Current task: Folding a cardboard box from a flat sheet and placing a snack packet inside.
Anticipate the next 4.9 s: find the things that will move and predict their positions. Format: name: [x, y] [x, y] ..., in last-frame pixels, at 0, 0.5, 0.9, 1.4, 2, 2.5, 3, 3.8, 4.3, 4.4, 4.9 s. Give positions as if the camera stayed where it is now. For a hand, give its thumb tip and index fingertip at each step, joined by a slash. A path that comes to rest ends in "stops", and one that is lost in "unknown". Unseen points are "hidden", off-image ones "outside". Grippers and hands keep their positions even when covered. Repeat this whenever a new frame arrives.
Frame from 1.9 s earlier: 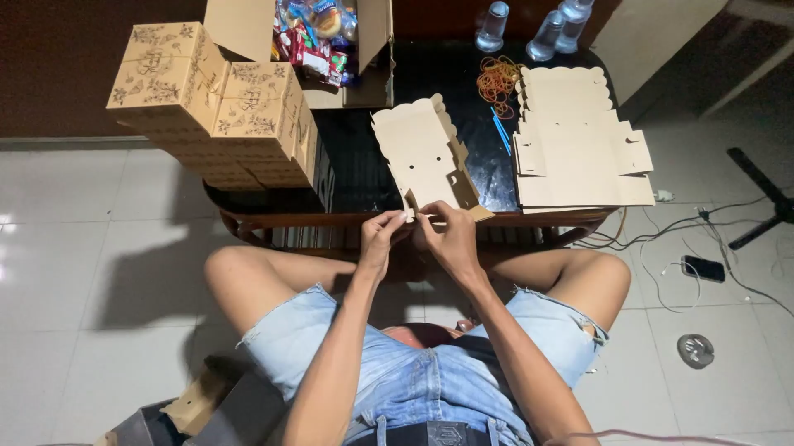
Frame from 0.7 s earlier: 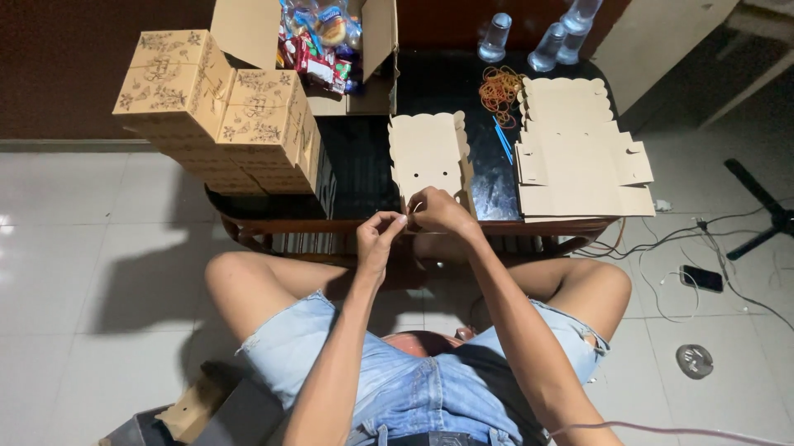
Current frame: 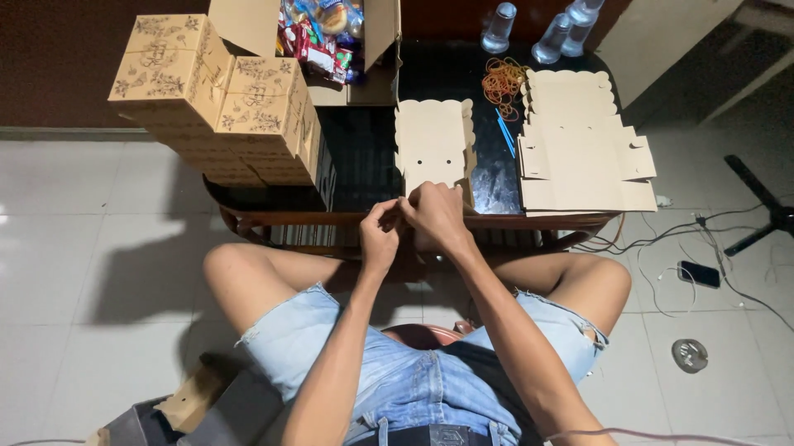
left hand: [405, 213]/[405, 200] [393, 216]/[366, 190] [436, 223]/[429, 202] [449, 225]/[448, 214] [443, 222]/[444, 216] [444, 225]/[444, 220] [442, 224]/[444, 218] [442, 227]/[445, 219] [445, 231]/[449, 224] [446, 233]/[449, 223] [443, 238]/[446, 224]
right hand: [401, 198]/[411, 217] [388, 194]/[397, 191] [457, 186]/[469, 173] [462, 205]/[464, 202] [446, 213]/[454, 206] [444, 216]/[453, 208] [450, 213]/[453, 215] [448, 211]/[447, 221] [454, 209]/[450, 223] [450, 211]/[448, 221] [451, 215]/[450, 223]

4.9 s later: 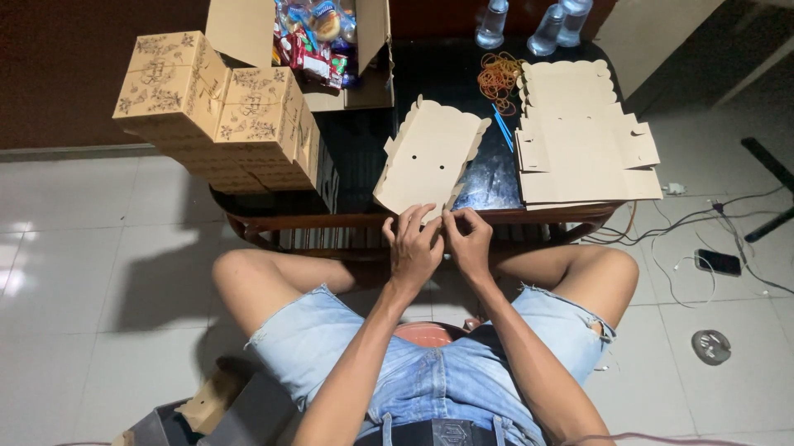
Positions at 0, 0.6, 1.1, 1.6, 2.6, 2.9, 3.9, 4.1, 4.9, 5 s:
plain brown cardboard box with scalloped lid: [428, 162] [431, 173] [441, 172] [440, 165] [436, 182] [446, 188] [444, 178] stops
left hand: [438, 234]/[441, 221] [434, 230]/[436, 232] [433, 218]/[422, 200] [409, 172]/[398, 165] [393, 204]/[393, 200] [399, 198]/[402, 201] [407, 190]/[403, 189] stops
right hand: [445, 211]/[444, 220] [442, 213]/[446, 218] [467, 204]/[476, 203] [434, 161]/[434, 146] [414, 194]/[421, 184] [415, 194]/[414, 187] [406, 214]/[410, 203] [404, 204]/[407, 199] [409, 193]/[406, 186] [410, 193]/[407, 187]

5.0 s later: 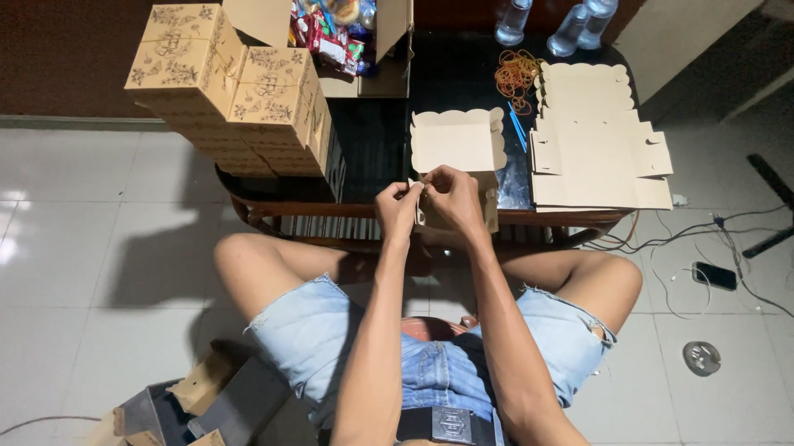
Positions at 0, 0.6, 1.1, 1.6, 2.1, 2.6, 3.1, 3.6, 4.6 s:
plain brown cardboard box with scalloped lid: [457, 173] [456, 174] [460, 173] [460, 174] [452, 172] [449, 174] [448, 176] [444, 175] [438, 166]
left hand: [423, 185]/[420, 186] [417, 189]/[417, 190] [420, 182]/[423, 185] [421, 180]/[420, 181] [408, 179]/[411, 182] [408, 178]/[410, 178] [423, 177]/[410, 161] [469, 208]/[471, 192] [467, 218]/[475, 206]
right hand: [425, 188]/[422, 181] [420, 192]/[420, 185] [422, 191]/[425, 183] [418, 187]/[420, 182] [414, 183]/[414, 182] [419, 185]/[410, 179] [493, 163]/[496, 165] [475, 177]/[476, 187] [476, 179]/[480, 176]

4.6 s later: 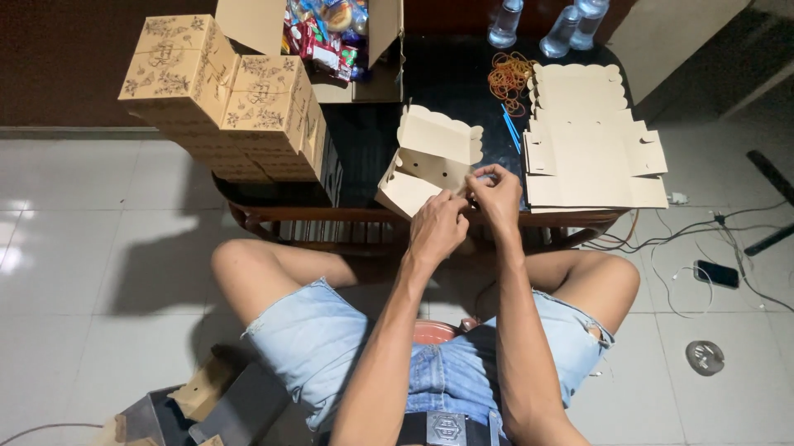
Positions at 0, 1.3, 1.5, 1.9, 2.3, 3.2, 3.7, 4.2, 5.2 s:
plain brown cardboard box with scalloped lid: [431, 167] [426, 169] [431, 168] [434, 163] [438, 164] [429, 165] [417, 162] [382, 173] [384, 180]
left hand: [459, 218]/[467, 206] [454, 223]/[467, 204] [457, 223]/[467, 198] [446, 216]/[454, 214] [447, 223]/[459, 212] [442, 208]/[451, 200] [427, 191]/[433, 185] [422, 180]/[421, 174] [418, 190]/[422, 185]
right hand: [468, 180]/[472, 177] [468, 179]/[468, 186] [472, 178]/[471, 183] [468, 178]/[466, 187] [475, 179]/[472, 187] [456, 189]/[457, 197] [441, 186]/[445, 190] [414, 193]/[420, 187] [421, 189]/[430, 182]

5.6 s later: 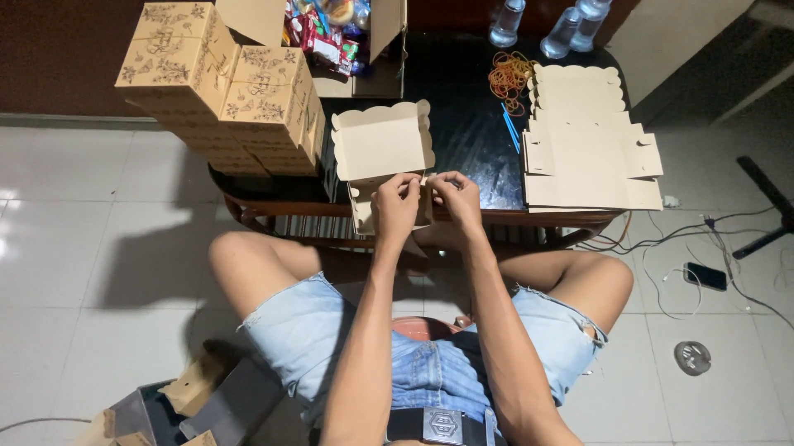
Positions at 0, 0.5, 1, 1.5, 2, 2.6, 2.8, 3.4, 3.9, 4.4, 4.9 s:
plain brown cardboard box with scalloped lid: [385, 175] [384, 179] [382, 180] [381, 180] [398, 176] [426, 178] [424, 180] [423, 169] [449, 176] stops
left hand: [413, 183]/[422, 178] [419, 182]/[421, 180] [412, 185]/[418, 187] [414, 185]/[416, 185] [423, 191]/[423, 182] [390, 172]/[375, 156] [386, 171]/[371, 157] [383, 161]/[378, 148] [413, 164]/[416, 159] [413, 161]/[412, 159] [418, 158]/[418, 155]
right hand: [426, 183]/[432, 180] [422, 182]/[426, 181] [423, 184]/[425, 185] [417, 182]/[421, 187] [435, 185]/[442, 191] [462, 190]/[468, 192] [460, 189]/[468, 192] [455, 167]/[482, 162] [415, 158]/[420, 151] [425, 162]/[426, 154] [424, 161]/[425, 151]

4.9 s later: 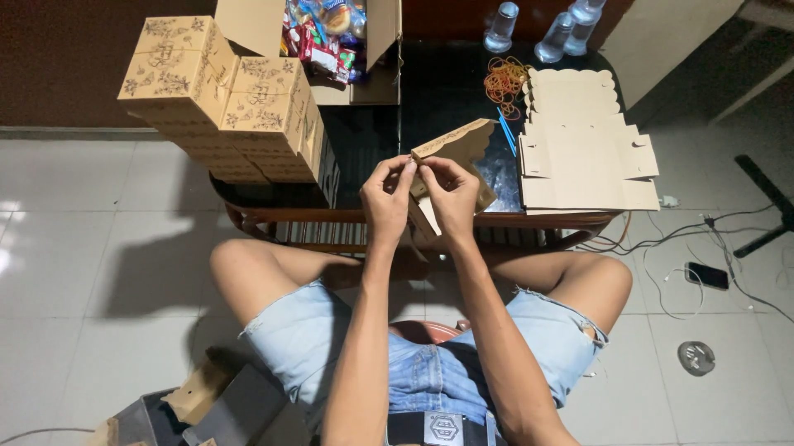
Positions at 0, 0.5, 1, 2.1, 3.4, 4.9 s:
plain brown cardboard box with scalloped lid: [449, 180] [452, 187] [457, 190] [456, 192] [459, 190] [428, 186]
left hand: [413, 164]/[413, 161] [410, 164]/[413, 162] [414, 168]/[419, 160] [415, 169]/[417, 163] [415, 177]/[414, 161] [473, 167]/[456, 159]
right hand: [420, 167]/[420, 157] [414, 172]/[417, 166] [424, 171]/[427, 166] [425, 166]/[430, 157] [412, 168]/[416, 170] [464, 163]/[466, 159]

